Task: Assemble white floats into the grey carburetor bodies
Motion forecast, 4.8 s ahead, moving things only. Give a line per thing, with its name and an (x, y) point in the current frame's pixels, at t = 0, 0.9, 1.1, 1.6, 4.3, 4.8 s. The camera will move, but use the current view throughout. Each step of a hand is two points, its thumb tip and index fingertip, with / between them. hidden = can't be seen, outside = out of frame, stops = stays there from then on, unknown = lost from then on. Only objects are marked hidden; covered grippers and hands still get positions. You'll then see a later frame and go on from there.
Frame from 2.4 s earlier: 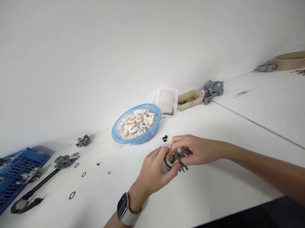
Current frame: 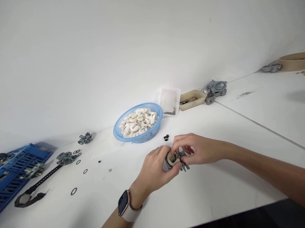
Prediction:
grey carburetor body with cream float: (174, 160) (181, 144) (208, 116) (286, 99) hidden hidden
grey carburetor body: (33, 172) (33, 172) (33, 172) hidden hidden (33, 152)
left hand: (177, 163)/(173, 159) (170, 161)/(166, 152) (174, 165)/(169, 155) (179, 168)/(173, 158) unknown
right hand: (186, 160)/(174, 159) (185, 151)/(172, 139) (206, 120)/(200, 109) (277, 96)/(280, 92) unknown

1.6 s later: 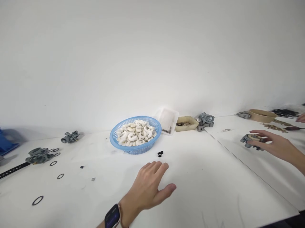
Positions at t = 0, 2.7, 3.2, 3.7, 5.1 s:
grey carburetor body: hidden hidden (1, 139) (129, 114) (183, 179)

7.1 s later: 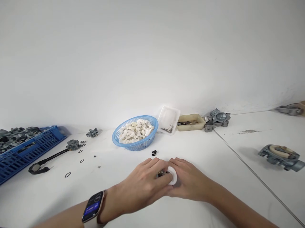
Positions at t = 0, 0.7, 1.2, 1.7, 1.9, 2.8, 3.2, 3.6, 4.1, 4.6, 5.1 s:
white plastic float: (172, 175) (163, 162) (161, 173) (161, 174) (161, 174) (167, 177) (169, 177) (168, 178) (163, 176) stops
small metal hinge pin: hidden hidden hidden hidden hidden hidden hidden hidden (165, 130) (166, 165) (167, 165)
left hand: (169, 185)/(169, 182) (165, 168)/(165, 155) (159, 180)/(163, 166) (156, 180)/(160, 167) (160, 183)/(161, 167) (171, 190)/(162, 170) (174, 190)/(165, 169) (172, 190)/(164, 172) (165, 187)/(163, 171) (162, 183)/(164, 170) (161, 181)/(164, 169)
right hand: (166, 190)/(165, 176) (168, 172)/(162, 160) (171, 176)/(162, 171) (167, 181)/(161, 169) (167, 179)/(163, 166) (170, 129)/(169, 130) (168, 132)/(170, 130) (168, 127)/(167, 129) (166, 132)/(168, 132) (164, 163)/(169, 164) (165, 163)/(169, 163)

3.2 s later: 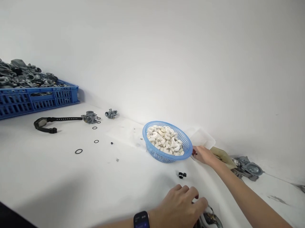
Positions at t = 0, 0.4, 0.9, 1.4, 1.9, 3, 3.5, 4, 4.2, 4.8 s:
grey carburetor body: (209, 220) (209, 222) (209, 223) (211, 222) (214, 223) (213, 223) (213, 223) (215, 223) (215, 225) (211, 224)
small metal hinge pin: hidden hidden (201, 155) (212, 203) (215, 205) (217, 204) (218, 204) (220, 211) hidden hidden
left hand: outside/(200, 205) outside/(202, 209) outside/(208, 210) (207, 227)/(212, 211) (208, 225)/(213, 210) (206, 223)/(211, 209) (207, 222)/(211, 208) (210, 225)/(214, 209) outside/(214, 209) outside/(212, 211)
right hand: (190, 154)/(192, 153) (197, 151)/(195, 151) (204, 159)/(202, 158) (214, 202)/(214, 203) (216, 202)/(215, 204) (218, 199)/(217, 209) (221, 199)/(216, 206) (223, 207)/(216, 209) (222, 223)/(213, 211) (217, 223)/(207, 204)

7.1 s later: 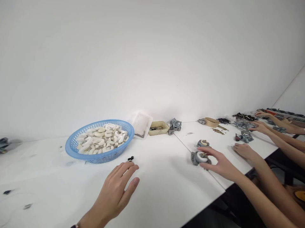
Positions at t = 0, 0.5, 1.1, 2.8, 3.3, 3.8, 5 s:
grey carburetor body: (200, 158) (223, 155) (215, 152) hidden hidden hidden hidden
white plastic float: (203, 156) (225, 151) hidden hidden hidden hidden hidden
grey carburetor body: hidden hidden hidden outside outside outside (150, 181)
left hand: (136, 177)/(139, 170) (139, 181)/(142, 173) (142, 184)/(144, 176) outside outside outside (148, 194)/(146, 178)
right hand: (200, 162)/(196, 149) (221, 154)/(220, 148) (211, 145)/(213, 136) unknown

